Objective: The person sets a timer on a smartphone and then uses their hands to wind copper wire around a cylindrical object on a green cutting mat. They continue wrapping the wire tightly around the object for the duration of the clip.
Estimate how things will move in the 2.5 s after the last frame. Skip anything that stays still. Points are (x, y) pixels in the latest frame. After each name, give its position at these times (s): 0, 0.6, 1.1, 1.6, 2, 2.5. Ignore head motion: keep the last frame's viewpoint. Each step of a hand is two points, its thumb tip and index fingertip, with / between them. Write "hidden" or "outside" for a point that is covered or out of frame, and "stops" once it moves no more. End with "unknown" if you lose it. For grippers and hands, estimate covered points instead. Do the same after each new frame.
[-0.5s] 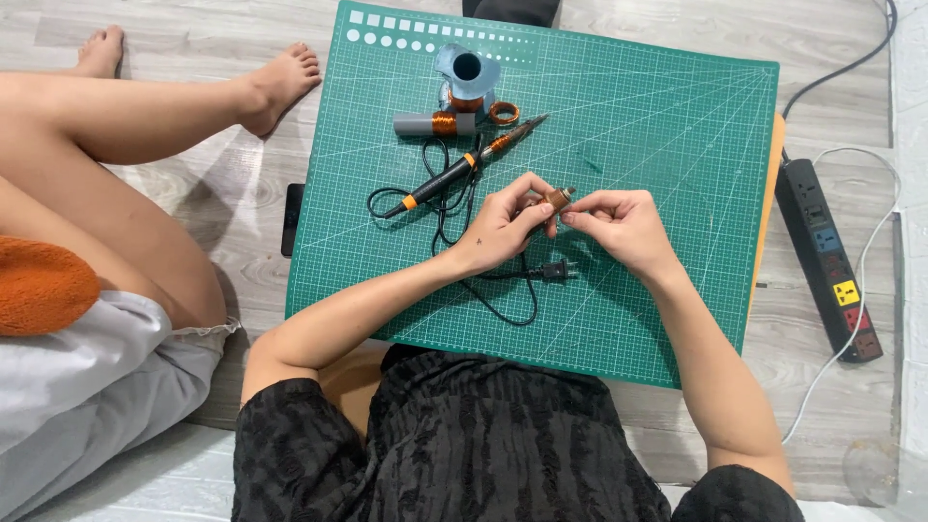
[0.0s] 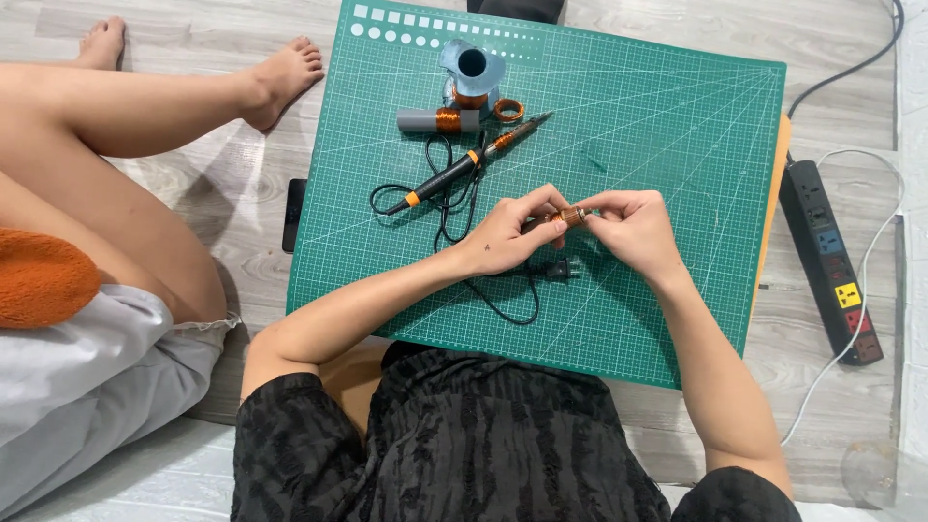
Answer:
small cylinder wound with copper wire: (570, 218) (575, 244) (570, 242) (560, 222) (561, 198) (559, 197)
left hand: (562, 223)/(569, 220) (566, 250)/(568, 210) (571, 248)/(564, 230) (568, 229)/(564, 212) (554, 203)/(549, 193) (554, 205)/(548, 192)
right hand: (589, 222)/(576, 210) (576, 217)/(579, 207) (574, 208)/(578, 209) (577, 205)/(580, 212) (584, 214)/(569, 214) (583, 223)/(563, 219)

